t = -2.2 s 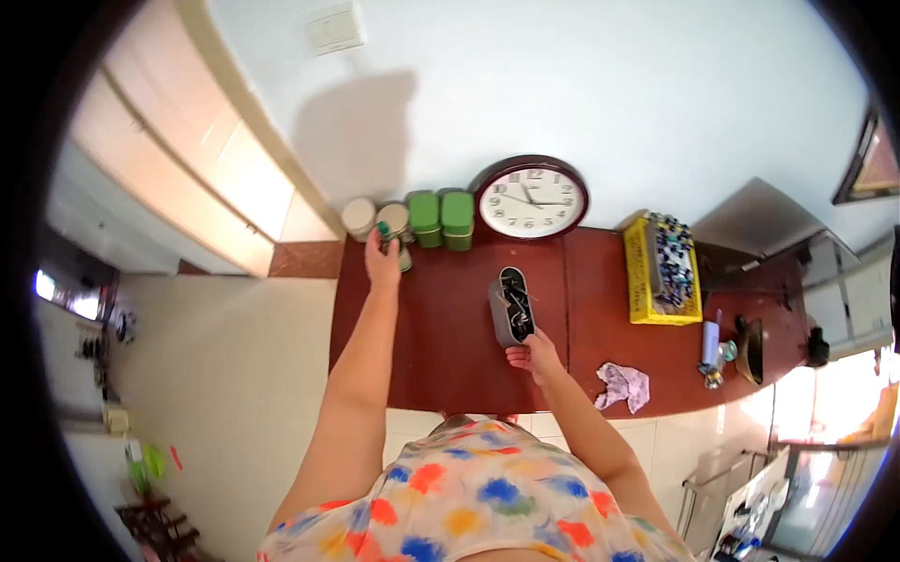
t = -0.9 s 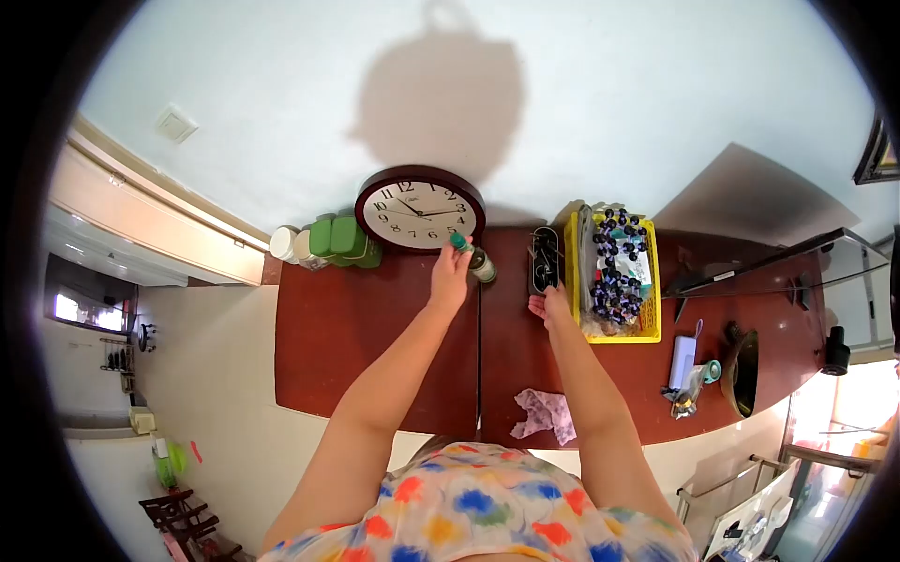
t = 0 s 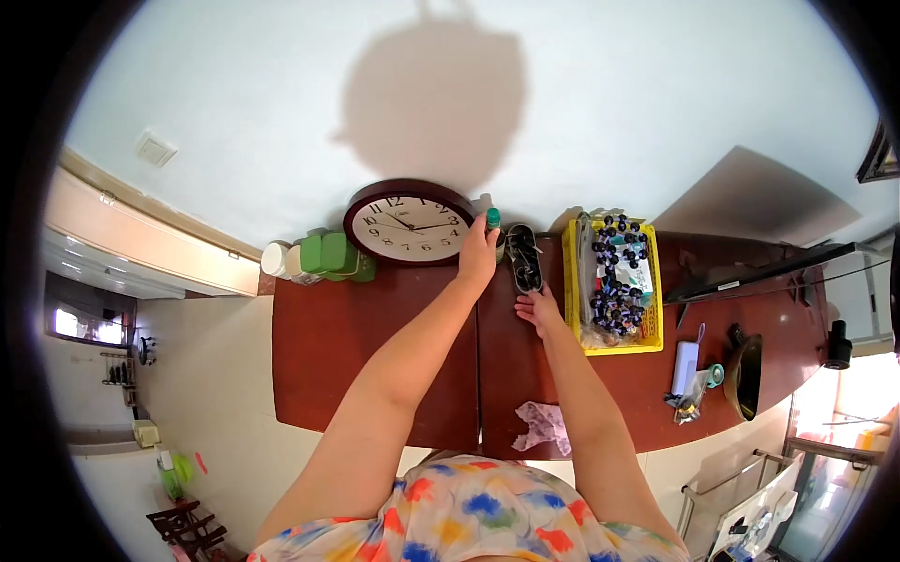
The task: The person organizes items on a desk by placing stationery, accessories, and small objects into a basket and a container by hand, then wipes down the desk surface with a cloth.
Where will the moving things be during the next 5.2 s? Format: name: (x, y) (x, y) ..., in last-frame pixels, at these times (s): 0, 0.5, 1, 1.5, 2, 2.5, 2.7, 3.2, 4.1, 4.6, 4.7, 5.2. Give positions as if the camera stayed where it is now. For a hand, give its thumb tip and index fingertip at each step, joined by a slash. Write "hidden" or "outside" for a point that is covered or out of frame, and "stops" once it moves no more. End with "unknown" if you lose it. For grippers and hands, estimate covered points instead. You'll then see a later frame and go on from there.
dark oval bowl: (744, 377) (744, 377) (744, 377) (744, 377) (744, 377) (744, 377) (748, 375) (732, 392) (664, 433) (650, 420) stops
left hand: (496, 230)/(489, 214) (505, 224)/(496, 209) (502, 234)/(486, 210) (504, 339)/(498, 318) (534, 378)/(535, 366) (648, 407)/(646, 396) (667, 412)/(665, 401) (669, 412)/(657, 393) (647, 433)/(637, 410) (632, 428)/(618, 409) stops
right hand: (528, 291)/(536, 278) (568, 349)/(557, 353) (589, 342)/(590, 342) (577, 350)/(580, 348) (609, 412)/(608, 403) (733, 418)/(714, 418) (744, 401)/(726, 401) (738, 425)/(730, 420) (696, 397)/(685, 402) (724, 383)/(725, 377) (712, 387)/(720, 371) (687, 418)/(711, 393)

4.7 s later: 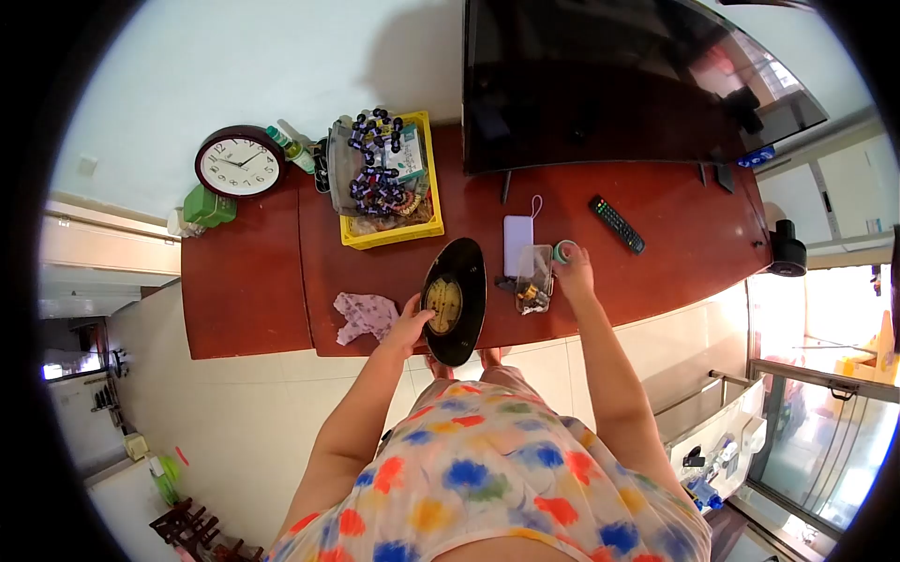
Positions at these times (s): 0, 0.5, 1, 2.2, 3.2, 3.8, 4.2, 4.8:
clear plastic packet with small gold items: (533, 281) (535, 278) (532, 279) (538, 277) (439, 291) (444, 280) (467, 293) (467, 293)
small gray pouch: (506, 284) (506, 284) (506, 284) (506, 284) (506, 284) (506, 284) (517, 283) (533, 281)
left hand: (433, 312)/(422, 295) (443, 317)/(431, 298) (448, 306)/(447, 284) (523, 294)/(526, 285) (436, 305)/(432, 278) (438, 282)/(441, 273) (462, 285)/(460, 268) (534, 295)/(536, 287)
right hand: (552, 265)/(562, 245) (526, 305)/(557, 274) (527, 304)/(538, 286) (547, 291)/(556, 287) (455, 305)/(459, 289) (448, 298)/(444, 273) (494, 287)/(492, 274) (545, 291)/(545, 272)

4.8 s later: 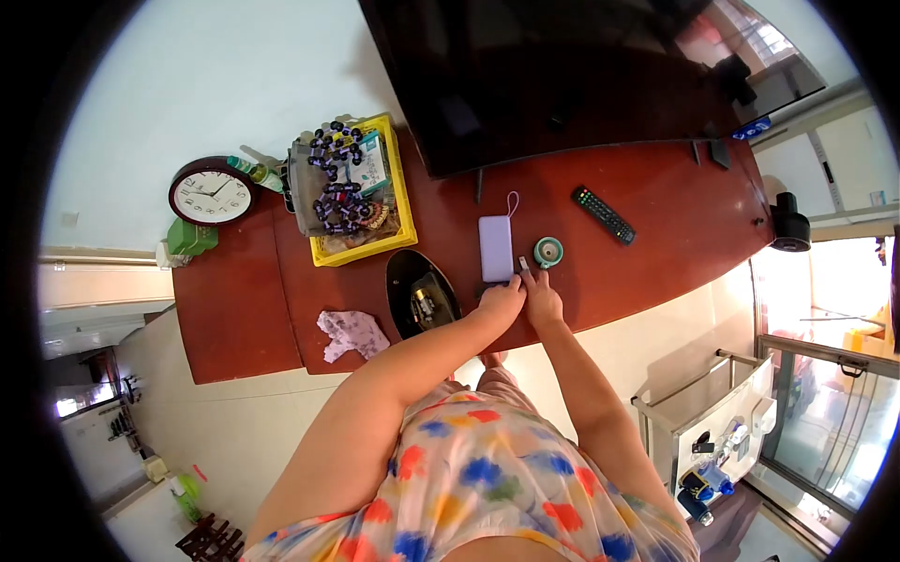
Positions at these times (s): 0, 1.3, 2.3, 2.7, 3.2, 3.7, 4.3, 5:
lavender power bank: (495, 249) (495, 249) (503, 243) (429, 272) (413, 289) (366, 297) (368, 325) (395, 311)
teal tape roll: (548, 251) (548, 251) (550, 263) (528, 279) (459, 302) (421, 321) (408, 329) (386, 358)
metal nail clipper: (526, 268) (566, 268) (550, 300) (533, 319) (473, 341) hidden hidden hidden
small gray pouch: (515, 284) hidden (504, 242) (425, 281) hidden hidden hidden hidden
left hand: (515, 300)/(517, 291) (482, 240)/(475, 241) (516, 252)/(482, 209) (444, 279)/(393, 235) (431, 294)/(384, 255) (381, 292)/(342, 263) (390, 315)/(356, 282) (416, 297)/(413, 276)
right hand: (528, 293)/(526, 273) (569, 255)/(574, 262) (538, 274)/(564, 257) (522, 286)/(530, 280) (456, 312)/(470, 295) (431, 338)/(447, 299) (429, 340)/(435, 299) (419, 323)/(425, 287)

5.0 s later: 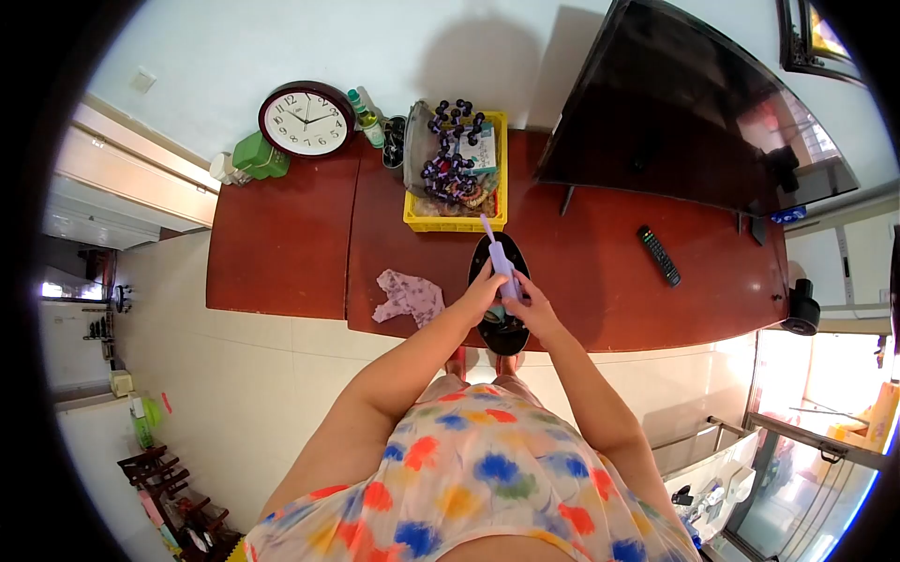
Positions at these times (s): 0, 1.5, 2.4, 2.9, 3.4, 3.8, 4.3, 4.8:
dark oval bowl: (501, 294) (501, 294) (500, 292) (488, 283) (363, 230) (356, 203) (366, 201) (370, 197)
lavender power bank: (505, 275) (503, 269) (383, 200) stops
left hand: (508, 274)/(503, 258) (504, 283)/(493, 257) (461, 301)/(454, 284) (465, 317)/(449, 290) (352, 285)/(337, 250) (339, 244)/(336, 216) (343, 236)/(343, 207) (349, 230)/(344, 208)
right hand: (503, 299)/(512, 270) (499, 308)/(515, 264) (525, 311)/(528, 307) (525, 302)/(519, 296) (390, 242)/(399, 234) (375, 238)/(395, 220) (380, 241)/(392, 227) (389, 256)/(392, 247)

